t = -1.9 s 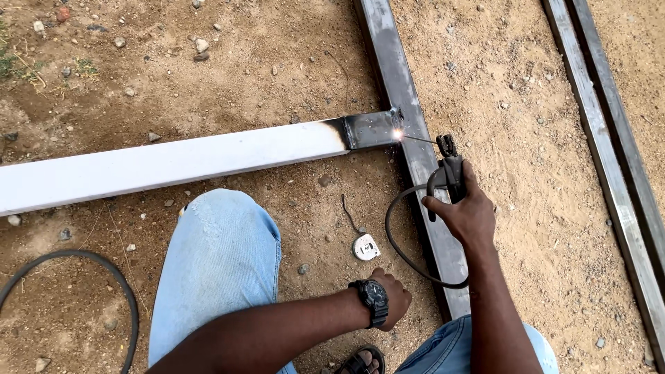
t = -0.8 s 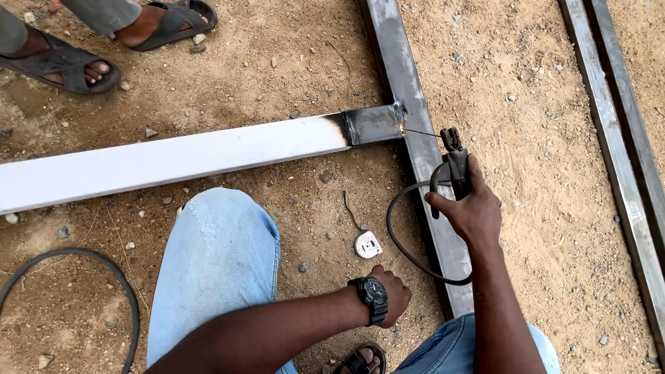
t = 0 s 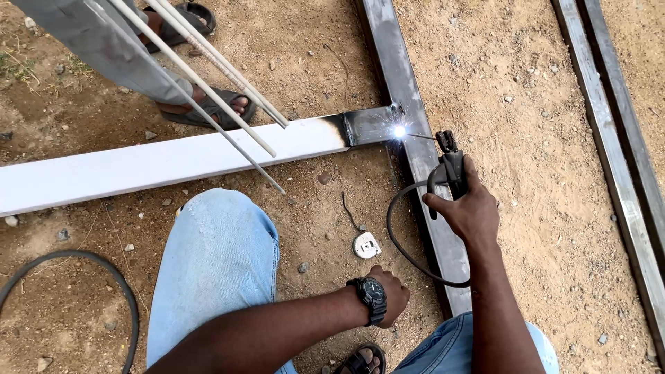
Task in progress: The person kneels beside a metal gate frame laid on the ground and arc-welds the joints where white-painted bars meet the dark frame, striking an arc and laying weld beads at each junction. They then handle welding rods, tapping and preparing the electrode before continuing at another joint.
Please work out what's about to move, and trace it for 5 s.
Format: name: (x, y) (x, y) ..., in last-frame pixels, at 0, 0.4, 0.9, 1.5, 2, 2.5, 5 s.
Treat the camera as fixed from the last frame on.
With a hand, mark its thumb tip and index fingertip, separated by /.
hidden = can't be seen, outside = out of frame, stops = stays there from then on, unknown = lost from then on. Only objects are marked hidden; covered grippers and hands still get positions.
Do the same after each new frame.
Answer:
black electrode holder with cable: (454, 171) (459, 172) (454, 172) (452, 169) (453, 170) (450, 171) (555, 197)
bunch of welding rods: (203, 78) (203, 78) (203, 78) (203, 78) (203, 78) (203, 78) (170, 98)
left hand: (385, 316)/(393, 293) (385, 313)/(395, 291) (386, 314)/(394, 292) (385, 312)/(391, 292) (383, 313)/(391, 292) (385, 314)/(393, 292) (201, 93)/(189, 91)
right hand: (426, 202)/(469, 161) (429, 200)/(474, 160) (426, 202)/(471, 162) (424, 203)/(466, 159) (425, 202)/(467, 160) (423, 205)/(463, 161) (575, 149)/(532, 144)

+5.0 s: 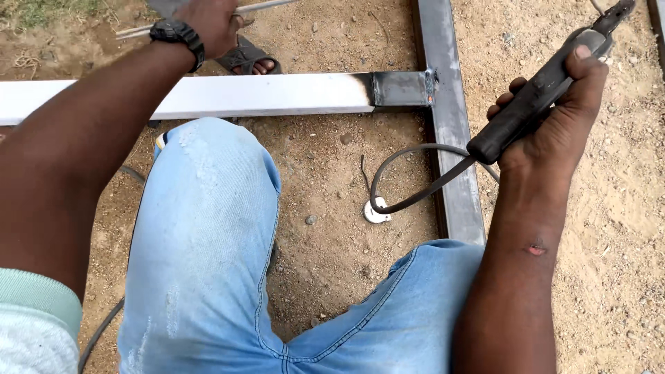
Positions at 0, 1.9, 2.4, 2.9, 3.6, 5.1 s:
black electrode holder with cable: (542, 91) hidden hidden (635, 236) (550, 167) (550, 167)
bunch of welding rods: (208, 18) (270, 79) (271, 79) (266, 76) (190, 79) (191, 81)
left hand: (237, 23)/(228, 20) (286, 70)/(274, 77) (285, 70)/(274, 74) (284, 67)/(271, 69) (209, 72)/(192, 59) (209, 75)/(192, 63)

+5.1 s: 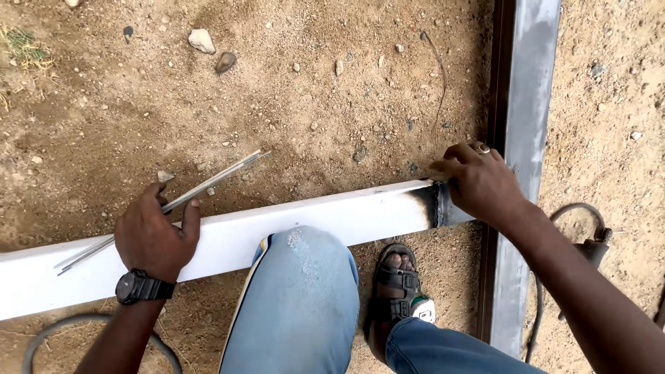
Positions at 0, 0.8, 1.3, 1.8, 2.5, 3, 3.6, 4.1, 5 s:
bunch of welding rods: (162, 211) (193, 157) (158, 201) (158, 203) (167, 206) (164, 205) (162, 203) (159, 195) (152, 197)
left hand: (190, 204)/(157, 185) (184, 165)/(154, 152) (184, 192)/(152, 174) (188, 193)/(157, 176) (193, 197)/(161, 179) (192, 196)/(161, 177) (193, 193)/(160, 177) (183, 189)/(150, 173) (177, 187)/(147, 173)
right hand: (451, 177)/(437, 165) outside unknown

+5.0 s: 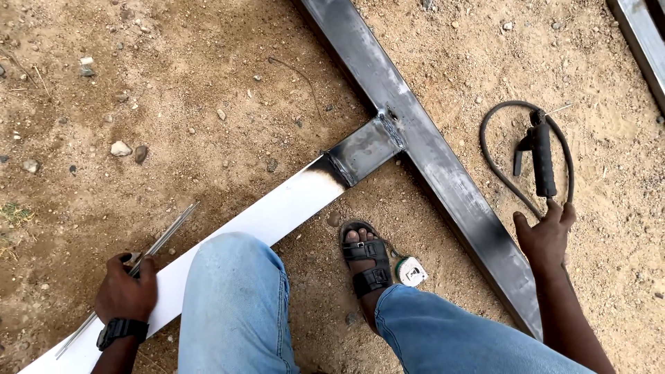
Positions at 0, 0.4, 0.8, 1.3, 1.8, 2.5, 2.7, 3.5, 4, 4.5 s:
bunch of welding rods: (131, 275) (132, 276) (132, 279) (131, 278) (131, 278) (131, 277) (146, 249) (329, 178) (235, 117) (247, 120)
single welding rod: hidden hidden hidden hidden hidden hidden hidden hidden (463, 148) (387, 221)
left hand: (146, 259)/(123, 260) (148, 258)/(129, 260) (148, 261)/(127, 262) (149, 261)/(128, 259) (149, 261)/(126, 259) (145, 259)/(132, 259) (162, 233)/(159, 237) (340, 175)/(334, 178) (238, 124)/(244, 130) (245, 127)/(252, 135)
right hand: (517, 216)/(556, 204) (517, 216)/(556, 203) (517, 213)/(552, 201) (506, 212)/(544, 199) (485, 212)/(520, 192) (402, 220)/(418, 186) (372, 231)/(376, 198) (366, 170)/(352, 175) (487, 147)/(483, 145) (395, 237)/(395, 229)

